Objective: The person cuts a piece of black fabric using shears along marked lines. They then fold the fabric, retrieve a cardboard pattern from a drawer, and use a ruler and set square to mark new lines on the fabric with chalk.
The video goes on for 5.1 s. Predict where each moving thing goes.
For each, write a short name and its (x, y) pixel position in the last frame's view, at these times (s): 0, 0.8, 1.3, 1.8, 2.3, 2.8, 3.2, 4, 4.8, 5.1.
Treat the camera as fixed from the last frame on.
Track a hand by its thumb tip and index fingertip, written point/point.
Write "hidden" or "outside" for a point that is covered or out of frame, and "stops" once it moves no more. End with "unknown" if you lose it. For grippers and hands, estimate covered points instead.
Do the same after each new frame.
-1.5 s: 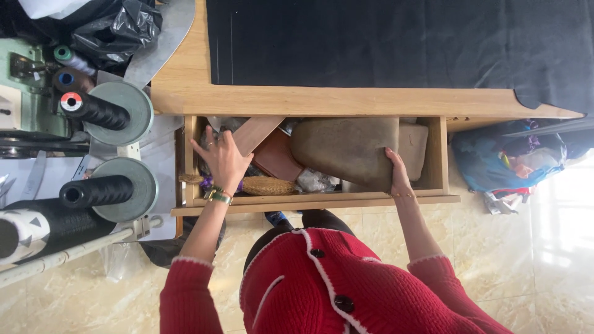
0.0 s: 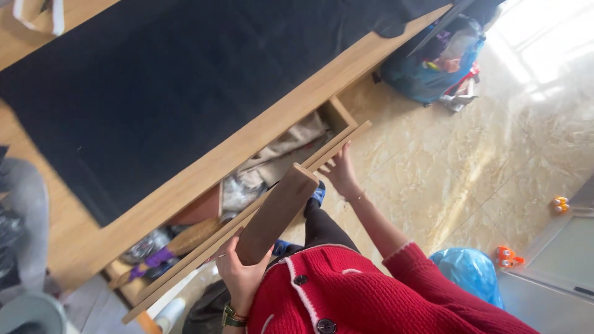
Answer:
wooden drawer: (247, 217) (336, 97) hidden hidden hidden hidden hidden hidden hidden hidden
brown wooden block: (277, 213) (398, 111) (440, 54) outside outside outside outside outside stops
black fabric piece: (204, 74) (204, 74) (204, 74) (204, 74) (204, 74) (204, 74) (204, 74) (204, 74) (204, 74) outside
left hand: (271, 247)/(240, 235) (384, 125)/(377, 94) (421, 43)/(440, 8) outside outside outside outside (346, 103)/(326, 107) (130, 174)/(109, 180) (80, 156)/(73, 169)
right hand: (349, 143)/(326, 142) (484, 78)/(496, 60) (447, 52)/(461, 16) outside outside outside outside (340, 45)/(323, 31) (272, 90)/(264, 94) (263, 90)/(254, 91)

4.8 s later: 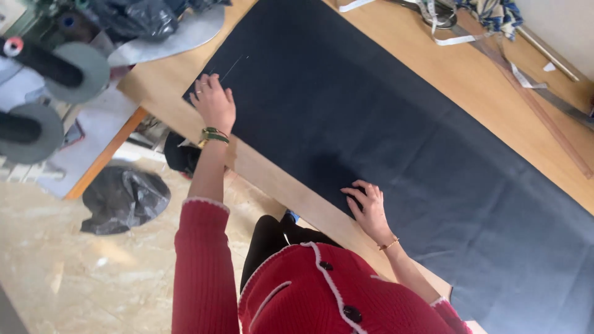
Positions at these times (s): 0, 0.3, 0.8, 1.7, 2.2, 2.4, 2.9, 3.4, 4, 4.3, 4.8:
black fabric piece: (418, 158) (416, 154) (399, 174) (369, 167) (372, 168) (371, 169) (378, 185) (401, 176) (396, 172) stops
left hand: (228, 91)/(217, 77) (234, 43)/(220, 41) (251, 15)/(233, 18) (256, 4)/(253, 3) (257, 4)/(254, 3) (253, 5)/(248, 4) (252, 3)/(244, 5) (271, 60)/(267, 30) (235, 81)/(224, 56) (207, 100)/(198, 81) (201, 114)/(196, 99)
right hand: (349, 198)/(343, 191) (345, 191)/(341, 182) (386, 220)/(400, 218) (408, 244)/(414, 257) (397, 228)/(396, 225) (398, 227)/(396, 224) (383, 222)/(380, 223) (339, 193)/(337, 196) (314, 159)/(326, 145) (305, 150)/(316, 134) (269, 166)/(275, 144)

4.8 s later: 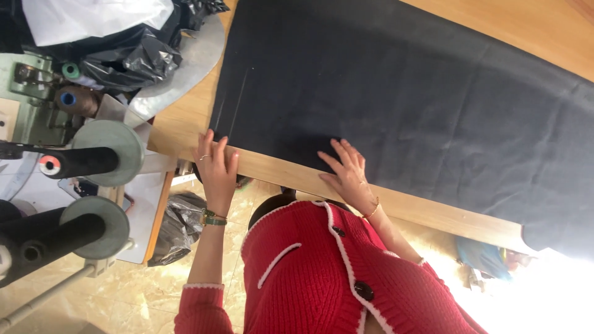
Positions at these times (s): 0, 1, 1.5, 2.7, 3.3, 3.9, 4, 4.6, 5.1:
left hand: (239, 151)/(229, 137) (412, 189)/(419, 180) (403, 185)/(412, 162) (408, 173)/(406, 173) (396, 172)/(393, 167) (386, 178)/(379, 172) (387, 177)/(381, 171) (398, 176)/(392, 169) (405, 176)/(398, 169)
right hand: (321, 175)/(320, 153) (473, 247)/(475, 236) (473, 223)/(473, 212) (565, 139)/(565, 130) outside outside outside outside outside

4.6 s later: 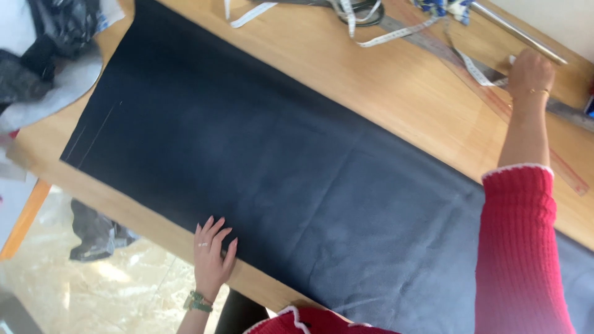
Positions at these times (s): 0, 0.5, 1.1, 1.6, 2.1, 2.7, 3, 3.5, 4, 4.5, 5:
white tailor's chalk: (512, 60) (517, 62) (466, 111) (304, 215) (176, 234) (135, 178) (190, 117) (106, 101) (105, 152) (104, 154) (98, 156)
clear triangular set square: hidden outside hidden hidden outside (0, 190) (134, 179) (53, 138) outside outside outside
left hand: (235, 241)/(231, 231) (238, 243)/(234, 233) (228, 241)/(225, 235) (33, 199)/(47, 197) (39, 194)/(43, 198) (135, 218)/(144, 209) (86, 201)/(97, 191) (31, 157)/(31, 144) (60, 150)/(64, 139) (50, 151)/(56, 144) (46, 151)/(52, 141)
right hand: (520, 61)/(525, 65) (528, 65)/(528, 66) (463, 118)/(461, 120) (305, 217)/(305, 217) (180, 239)/(183, 235) (141, 178)/(140, 183) (193, 122)/(196, 123) (107, 102)/(116, 101) (107, 153)/(113, 155) (105, 157)/(112, 159) (99, 158)/(107, 160)

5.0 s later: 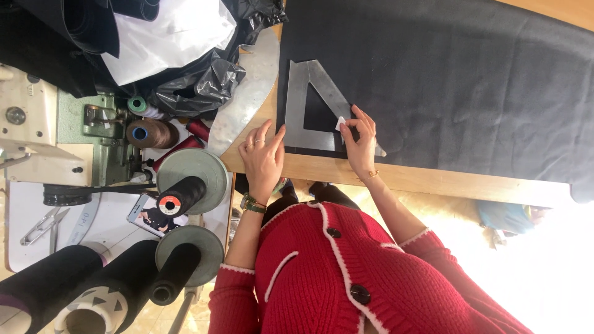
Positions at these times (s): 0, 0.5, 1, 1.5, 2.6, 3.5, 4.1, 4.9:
white tailor's chalk: (341, 123) (340, 124) (339, 121) (336, 116) (343, 101) (345, 104) (407, 69) (278, 103)
left hand: (281, 141)/(285, 129) (290, 142)/(285, 127) (291, 141)/(285, 126) (293, 141)/(286, 127) (299, 162)/(289, 144) (299, 159)/(293, 144) (297, 155)/(292, 142) (330, 127)/(303, 108)
right hand: (341, 125)/(343, 127) (341, 126)/(343, 127) (339, 123)/(342, 124) (336, 119)/(339, 119) (345, 102)/(346, 102) (347, 105)/(346, 105) (407, 72)/(404, 74) (280, 104)/(281, 100)

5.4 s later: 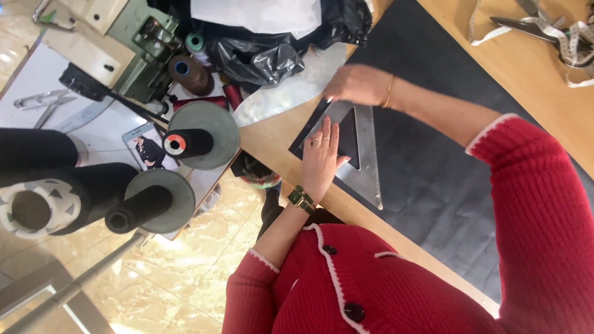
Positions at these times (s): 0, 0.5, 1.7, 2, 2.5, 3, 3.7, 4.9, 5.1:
white tailor's chalk: (329, 98) (384, 153) (503, 273) outside outside outside hidden hidden hidden
translucent orange ruler: hidden hidden hidden hidden outside outside (539, 295) (559, 295) (558, 289)
left hand: (348, 157)/(336, 125) (346, 157)/(339, 125) (446, 245)/(462, 229) (474, 250)/(487, 230) (460, 243)/(469, 224) (483, 248)/(497, 233) (544, 300)/(540, 299) (573, 300)/outside (571, 292)/(592, 272)
right hand: (329, 99)/(334, 99) (387, 153)/(390, 152) (513, 273)/(506, 271) outside outside outside outside outside outside

